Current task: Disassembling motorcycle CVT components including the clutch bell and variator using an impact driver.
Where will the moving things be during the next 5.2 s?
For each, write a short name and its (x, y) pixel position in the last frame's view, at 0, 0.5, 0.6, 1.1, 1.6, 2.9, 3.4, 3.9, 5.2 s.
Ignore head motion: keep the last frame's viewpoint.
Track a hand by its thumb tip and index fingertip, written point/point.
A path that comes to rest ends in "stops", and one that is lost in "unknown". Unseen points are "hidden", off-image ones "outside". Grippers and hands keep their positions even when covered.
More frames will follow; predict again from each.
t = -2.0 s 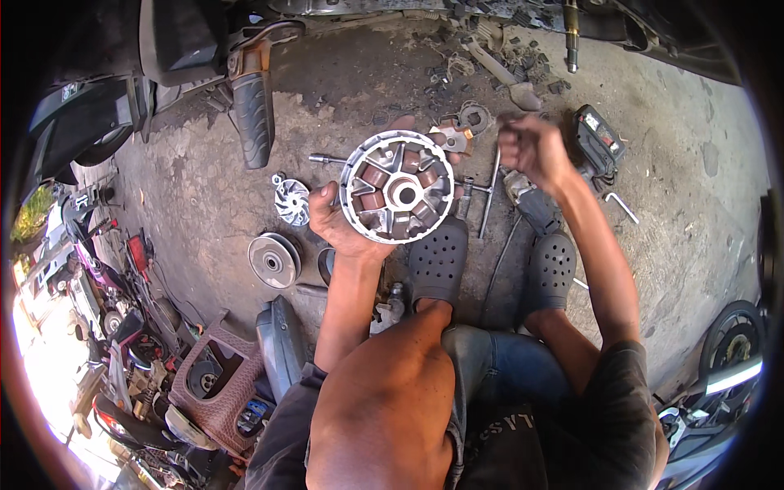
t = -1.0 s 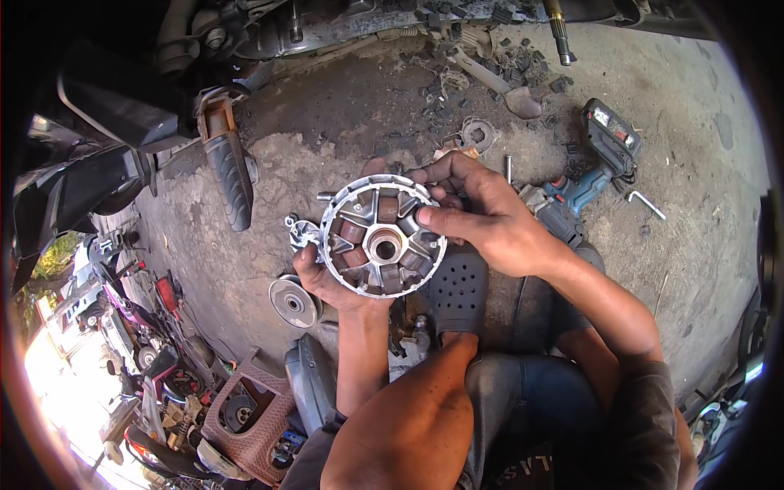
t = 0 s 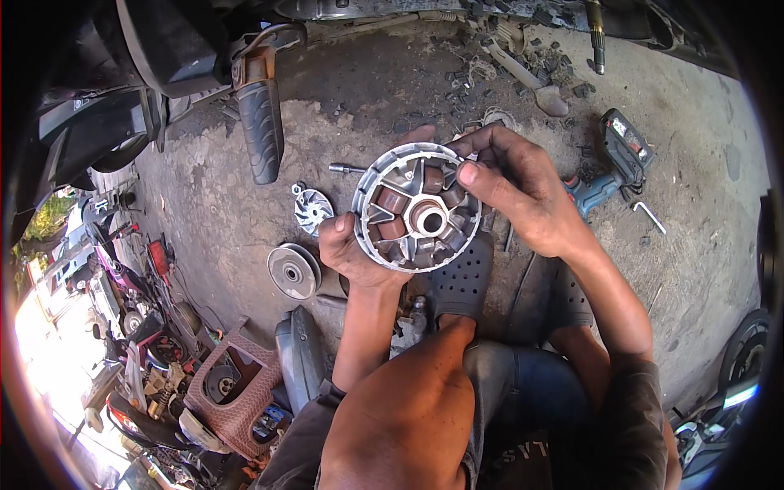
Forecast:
silver variator pulley with rollers: (416, 207) (425, 211) (426, 212) (432, 210) (418, 184) (359, 136) (345, 134) stops
notched metal ramp plate: (478, 136) (478, 136) (478, 136) (478, 136) (478, 136) (473, 152) (483, 146) (443, 166) (427, 211)
left hand: (344, 218)/(422, 139) (341, 220)/(428, 139) (335, 216)/(427, 137) (361, 211)/(435, 137) (353, 190)/(411, 127) (355, 125)/(350, 128) (400, 137)/(382, 120) (447, 168)/(444, 155) (442, 200)/(444, 183)
right hand: (458, 177)/(463, 164) (452, 177)/(472, 168) (455, 171)/(477, 164) (461, 165)/(475, 166) (440, 175)/(440, 196) (490, 148)/(498, 136) (497, 156)/(499, 146) (473, 157)/(482, 148) (473, 178)/(482, 180)

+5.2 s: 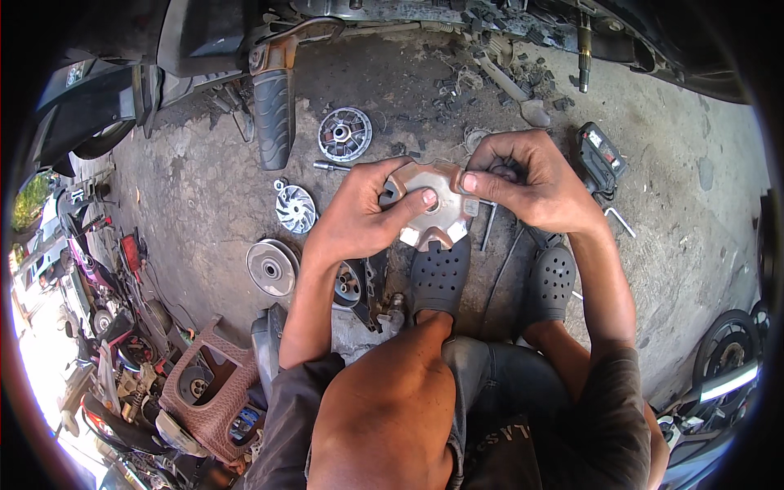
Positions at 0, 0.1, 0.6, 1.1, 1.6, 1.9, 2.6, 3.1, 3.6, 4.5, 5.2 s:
notched metal ramp plate: (431, 203) (428, 195) (402, 162) (394, 159) (391, 160) (397, 163) (395, 156) (406, 157) (433, 149) hidden (438, 143)
small black slide piece: (462, 183) (459, 168) (459, 160) (447, 136) (452, 158) (446, 164) (444, 158) (449, 159) hidden hidden hidden
left hand: (434, 197)/(435, 182) (430, 193)/(428, 180) (403, 161)/(402, 138) (398, 155)/(369, 109) (394, 155)/(353, 121) (401, 160)/(360, 126) (401, 153)/(357, 119) (408, 153)/(374, 122) (428, 148)/(399, 125) (377, 115)/(433, 104) (422, 73)/(422, 63)
right hand: (465, 178)/(471, 181) (472, 167)/(471, 165) (464, 159)/(463, 136) (470, 150)/(458, 133) (466, 162)/(457, 140) (456, 167)/(451, 141) (463, 169)/(461, 130) (454, 160)/(464, 127) (449, 152)/(449, 148) (414, 164)/(421, 109) (445, 42)/(471, 8)

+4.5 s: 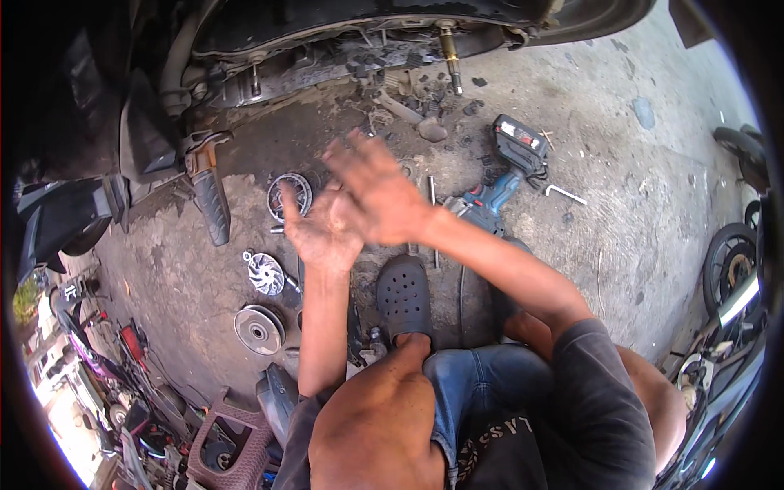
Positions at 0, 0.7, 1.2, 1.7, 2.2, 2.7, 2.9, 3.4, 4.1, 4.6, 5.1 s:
left hand: (291, 179)/(334, 155) (321, 130)/(322, 120) (315, 147)/(318, 138) (326, 141)/(329, 135) (277, 117)/(287, 114) (242, 91)/(253, 83) (243, 92)/(248, 89) (245, 91)/(250, 90) (253, 89)/(259, 89) (269, 190)/(309, 173) (302, 214)/(312, 173)
right hand: (333, 209)/(327, 162) (338, 93)/(351, 55) (356, 84)/(355, 59) (344, 96)/(341, 77) (352, 121)/(367, 112) (342, 161)/(364, 165) (385, 125)/(392, 151) (464, 79)/(416, 84) (458, 70)/(441, 86) (311, 272)/(284, 227) (279, 332)/(249, 238)

